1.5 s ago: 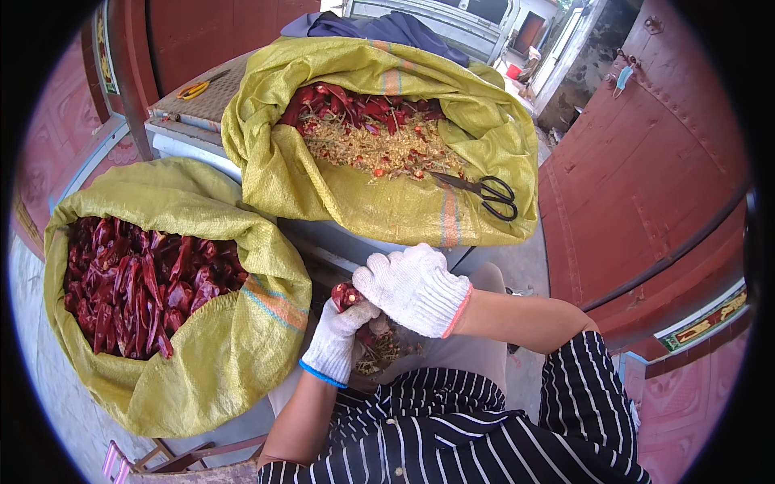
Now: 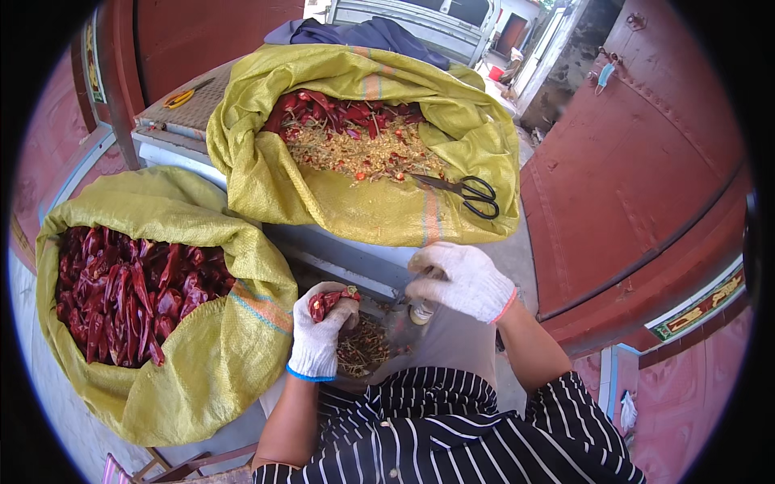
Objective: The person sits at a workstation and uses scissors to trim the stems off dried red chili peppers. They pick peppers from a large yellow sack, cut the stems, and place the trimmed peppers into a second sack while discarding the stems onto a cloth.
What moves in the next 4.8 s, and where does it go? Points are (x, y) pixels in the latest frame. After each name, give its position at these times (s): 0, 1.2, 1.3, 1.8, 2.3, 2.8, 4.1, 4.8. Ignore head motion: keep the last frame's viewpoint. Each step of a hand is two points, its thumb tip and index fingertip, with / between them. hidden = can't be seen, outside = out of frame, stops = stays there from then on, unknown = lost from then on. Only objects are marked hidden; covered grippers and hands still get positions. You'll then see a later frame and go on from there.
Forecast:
black-handled scissors: (460, 190) (487, 187) (501, 180) (418, 302) (414, 306) (420, 309) (461, 194) (461, 194)
bunch of dried red chilies: (331, 301) (335, 297) (335, 297) (340, 302) (338, 304) (344, 309) (338, 319) (355, 320)
left hand: (349, 304)/(345, 293) (348, 308)/(347, 291) (348, 311)/(349, 293) (355, 320)/(352, 297) (354, 322)/(356, 309) (357, 322)/(361, 310) (350, 333)/(352, 321) (369, 334)/(370, 319)
right hand: (417, 281)/(417, 266) (499, 203)/(500, 188) (499, 203)/(506, 187) (427, 322)/(428, 286) (420, 328)/(423, 292) (427, 324)/(441, 301) (361, 139)/(351, 118) (323, 63)/(336, 49)

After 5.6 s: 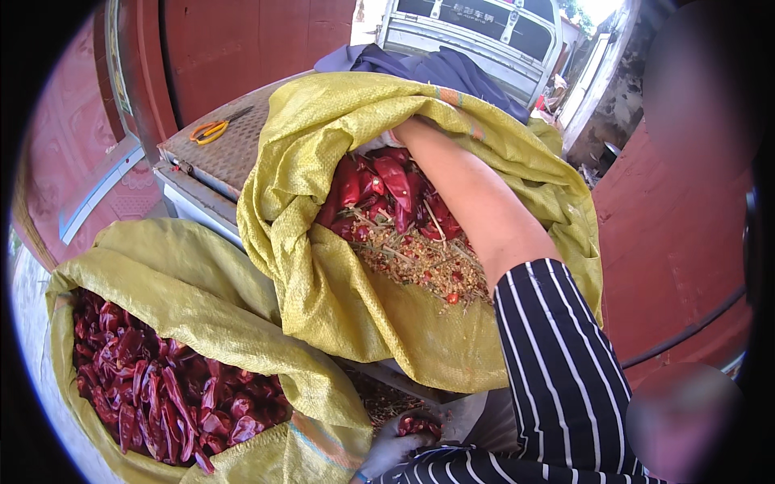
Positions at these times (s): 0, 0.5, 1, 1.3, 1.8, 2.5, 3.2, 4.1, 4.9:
bunch of dried red chilies: (419, 426) (424, 424) (424, 422) (423, 421) (417, 421) (401, 411) (405, 421) (392, 428) (130, 346)
left hand: (430, 441)/(434, 423) (430, 439)/(436, 425) (430, 436)/(435, 424) (430, 434)/(435, 423) (427, 427)/(432, 417) (413, 414)/(413, 394) (422, 423)/(426, 404) (404, 435)/(415, 424) (147, 359)/(126, 334)
right hand: (350, 150)/(345, 132) (429, 200)/(426, 172) (531, 248)/(535, 226) (531, 316)/(541, 292) (500, 409)/(490, 383) (432, 426)/(433, 406) (437, 423)/(435, 414) (463, 406)/(462, 394) (506, 260)/(507, 245)

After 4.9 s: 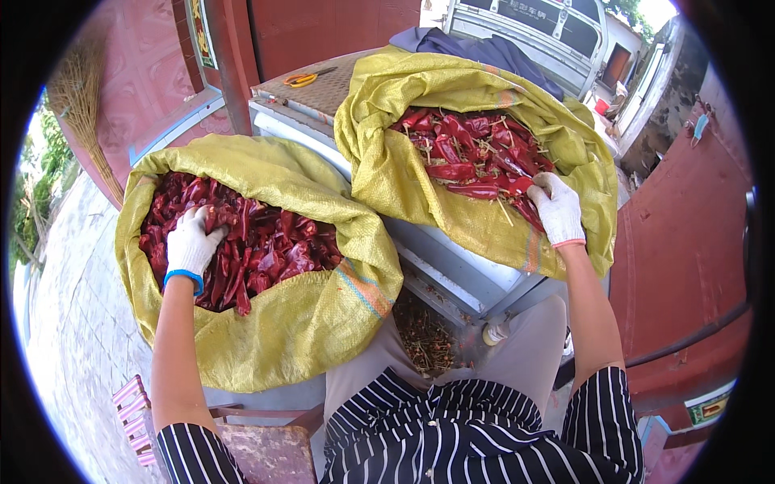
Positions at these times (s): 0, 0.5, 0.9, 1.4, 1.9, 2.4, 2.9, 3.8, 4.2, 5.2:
bunch of dried red chilies: (208, 219) (200, 186) hidden hidden hidden hidden hidden hidden hidden hidden
bunch of dried red chilies: (521, 186) (535, 182) (515, 204) (446, 268) (468, 298) (454, 307) (467, 300) (459, 318) (439, 319) (427, 294)
flat dried red chili: hidden (480, 216) (480, 216) (480, 216) (480, 216) (480, 216) (480, 216) (480, 216) (480, 216) (471, 268)
left hand: (220, 233)/(208, 209) (212, 231)/(210, 185) (337, 202)/(335, 184) (446, 274)/(454, 258) (450, 304)/(471, 289) (446, 298)/(457, 292) (455, 307)/(455, 311) (462, 304)/(459, 314) (446, 302)/(438, 310) (416, 258)/(441, 282)
right hand: (534, 188)/(536, 181) (550, 180)/(551, 173) (532, 207)/(536, 194) (467, 297)/(468, 274) (473, 299)/(462, 283) (468, 295)/(462, 284) (471, 274)/(461, 274) (478, 277)/(471, 274) (490, 250)/(503, 235) (482, 282)/(489, 267)

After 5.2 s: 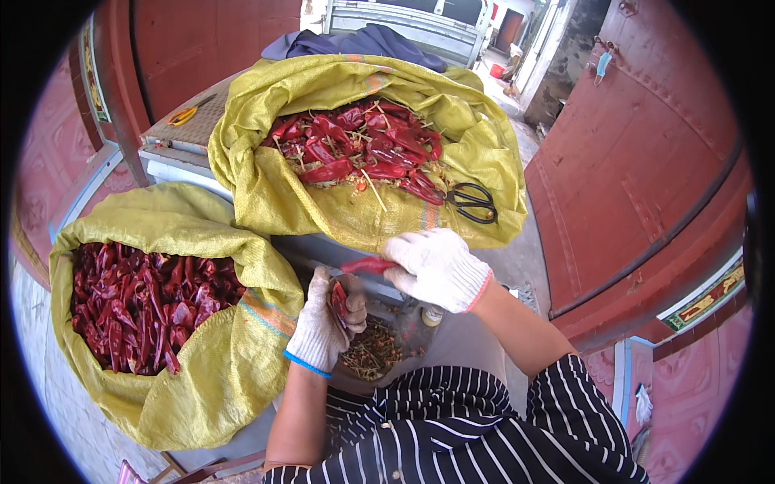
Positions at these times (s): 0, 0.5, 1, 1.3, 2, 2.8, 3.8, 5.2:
bunch of dried red chilies: (339, 302) (371, 312) (372, 330) (372, 322) (347, 310) (361, 307) (358, 319) (364, 321)
flat dried red chili: (368, 266) (374, 306) hidden hidden hidden hidden hidden hidden
left hand: (316, 270)/(349, 286) (363, 323)/(380, 300) (396, 347)/(403, 318) (388, 325)/(393, 308) (368, 309)/(366, 315) (371, 311)/(373, 295) (359, 307)/(364, 304) (386, 328)/(389, 305)
right hand: (387, 275)/(391, 258) (389, 316)/(374, 291) (386, 330)/(380, 319) (380, 316)/(377, 311) (425, 240)/(433, 229) (387, 314)/(387, 316) (437, 189)/(429, 172) (377, 312)/(374, 299)

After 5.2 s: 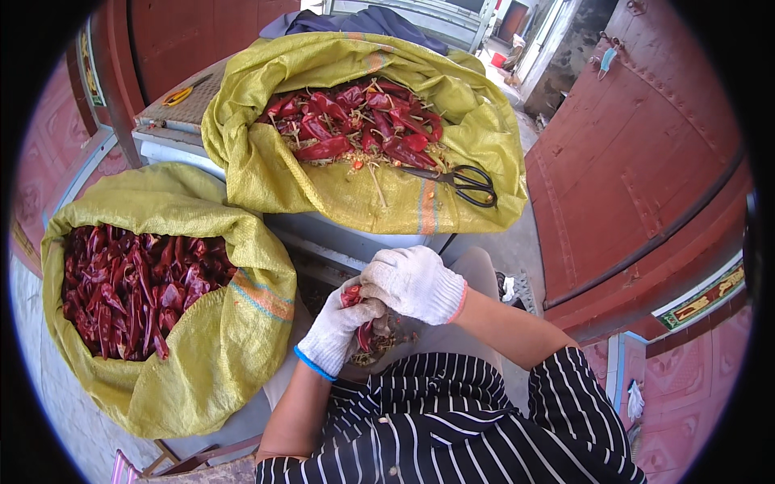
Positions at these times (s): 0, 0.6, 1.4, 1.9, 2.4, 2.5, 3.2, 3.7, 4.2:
bunch of dried red chilies: (356, 305) (357, 294) (349, 293) (357, 304) (366, 310) (365, 310) (372, 308) (372, 308) (344, 300)
left hand: (378, 313)/(382, 288) (373, 304)/(372, 291) (363, 307)/(360, 280) (373, 318)/(374, 276) (384, 315)/(383, 300) (384, 316)/(382, 303) (376, 315)/(367, 309) (373, 312)/(370, 304) (357, 301)/(357, 289)
right hand: (370, 295)/(367, 282) (392, 249)/(385, 255) (401, 141)/(409, 126) (370, 281)/(360, 272) (369, 287)/(362, 284) (368, 282)/(361, 284) (379, 270)/(375, 278) (389, 260)/(383, 271) (411, 227)/(412, 216)

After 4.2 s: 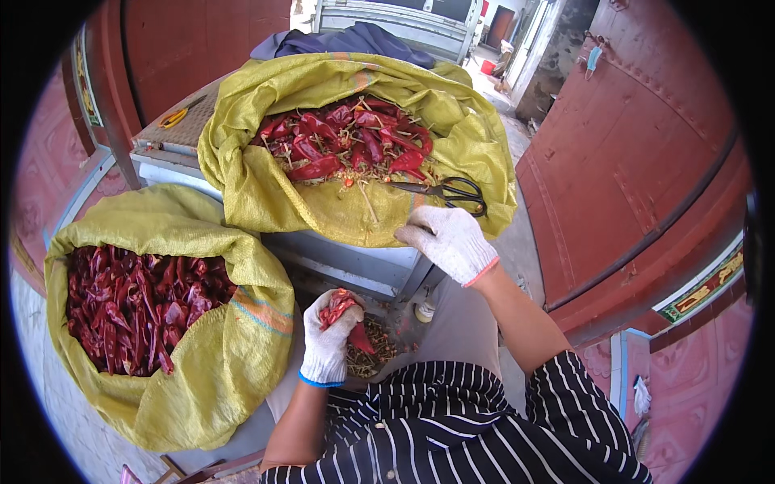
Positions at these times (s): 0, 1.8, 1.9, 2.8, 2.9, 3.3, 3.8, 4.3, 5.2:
bunch of dried red chilies: (341, 313) (354, 320) (354, 320) (327, 311) (297, 292) (155, 273) (166, 290) stops
dried red chili: hidden hidden hidden hidden hidden hidden (375, 128) (382, 182) (371, 276)
left hand: (355, 314)/(354, 302) (375, 330)/(367, 295) (375, 329)/(367, 297) (348, 313)/(335, 292) (317, 295)/(303, 276) (160, 283)/(140, 262) (211, 269)/(173, 248) (226, 256)/(202, 238) (380, 284)/(369, 277)
right hand: (403, 240)/(404, 229) (360, 299)/(357, 294) (361, 296)/(359, 292) (410, 284)/(403, 274) (413, 272)/(408, 261) (344, 144)/(362, 133) (390, 107)/(390, 109) (404, 157)/(399, 153) (374, 265)/(369, 262)

